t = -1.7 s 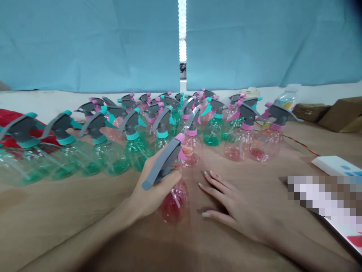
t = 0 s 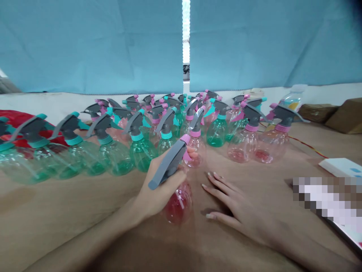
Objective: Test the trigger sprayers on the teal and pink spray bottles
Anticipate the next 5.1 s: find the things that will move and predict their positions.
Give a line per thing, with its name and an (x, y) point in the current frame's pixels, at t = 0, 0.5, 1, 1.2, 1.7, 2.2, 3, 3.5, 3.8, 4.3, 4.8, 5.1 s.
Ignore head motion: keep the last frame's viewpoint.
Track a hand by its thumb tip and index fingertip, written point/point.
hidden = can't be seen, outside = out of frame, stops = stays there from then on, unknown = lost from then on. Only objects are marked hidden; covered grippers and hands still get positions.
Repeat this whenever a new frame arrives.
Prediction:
pink spray bottle with grey head: (176, 184) (176, 185) (177, 184) (177, 183) (176, 184) (177, 183) (177, 184) (178, 182) (178, 181) (198, 181) (236, 171) (237, 160)
left hand: (184, 171)/(192, 165) (184, 172)/(193, 166) (183, 169)/(186, 168) (186, 169)/(182, 170) (186, 168)/(180, 170) (186, 168)/(185, 169) (184, 169)/(184, 170) (183, 165)/(185, 164) (184, 165)/(182, 167) (204, 163)/(209, 150) (251, 155)/(251, 142) (251, 167)/(231, 134)

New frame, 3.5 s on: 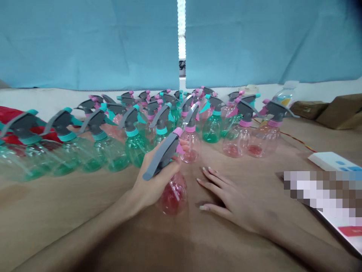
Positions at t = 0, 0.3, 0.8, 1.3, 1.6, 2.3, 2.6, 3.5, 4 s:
pink spray bottle with grey head: (171, 176) (172, 175) (191, 175) (228, 165) (229, 154) (216, 134) stops
pink spray bottle with grey head: (239, 131) (239, 131) (239, 131) (239, 131) (239, 131) (239, 131) (239, 131) (239, 129) (254, 143)
left hand: (177, 160)/(178, 159) (177, 160)/(176, 162) (197, 157)/(202, 145) (242, 149)/(242, 137) (242, 160)/(224, 129) (194, 189)/(199, 184) (202, 184)/(207, 178) (220, 179)/(224, 174) (223, 179)/(225, 173)
right hand: (204, 209)/(199, 180) (203, 210)/(198, 180) (208, 208)/(204, 172) (220, 192)/(226, 170) (228, 171)/(229, 154) (215, 145)/(219, 133) (213, 142)/(219, 131) (237, 130)/(241, 123) (247, 146)/(254, 130)

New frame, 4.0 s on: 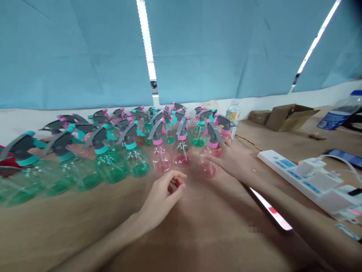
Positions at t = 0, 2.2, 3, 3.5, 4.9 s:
pink spray bottle with grey head: (211, 152) (132, 195) (132, 194) hidden (131, 194)
left hand: (182, 185)/(185, 180) (139, 181)/(141, 179) (140, 180)/(143, 179) unknown
right hand: (204, 155)/(211, 141) (171, 214)/(168, 188) stops

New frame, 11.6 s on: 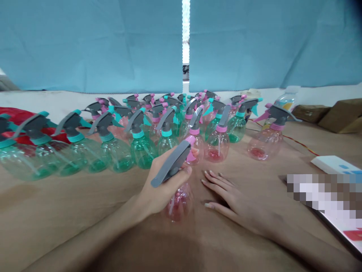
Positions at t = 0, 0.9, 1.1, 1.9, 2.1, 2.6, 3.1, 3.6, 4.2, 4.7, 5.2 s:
pink spray bottle with grey head: (178, 182) (179, 183) (180, 184) (228, 191) (248, 186) (253, 142) (245, 134) (246, 130) stops
pink spray bottle with grey head: (269, 135) (269, 135) (269, 135) (269, 135) (269, 135) (269, 135) (269, 135) (269, 135) (272, 131) (278, 172) (226, 187)
left hand: (189, 169)/(189, 167) (190, 167)/(189, 168) (189, 166)/(186, 171) (250, 172)/(243, 160) (285, 172)/(267, 143) (234, 190)/(233, 173) (227, 188)/(230, 178) (241, 180)/(243, 172) (259, 178)/(261, 170) (283, 165)/(263, 136) (250, 179)/(247, 144)

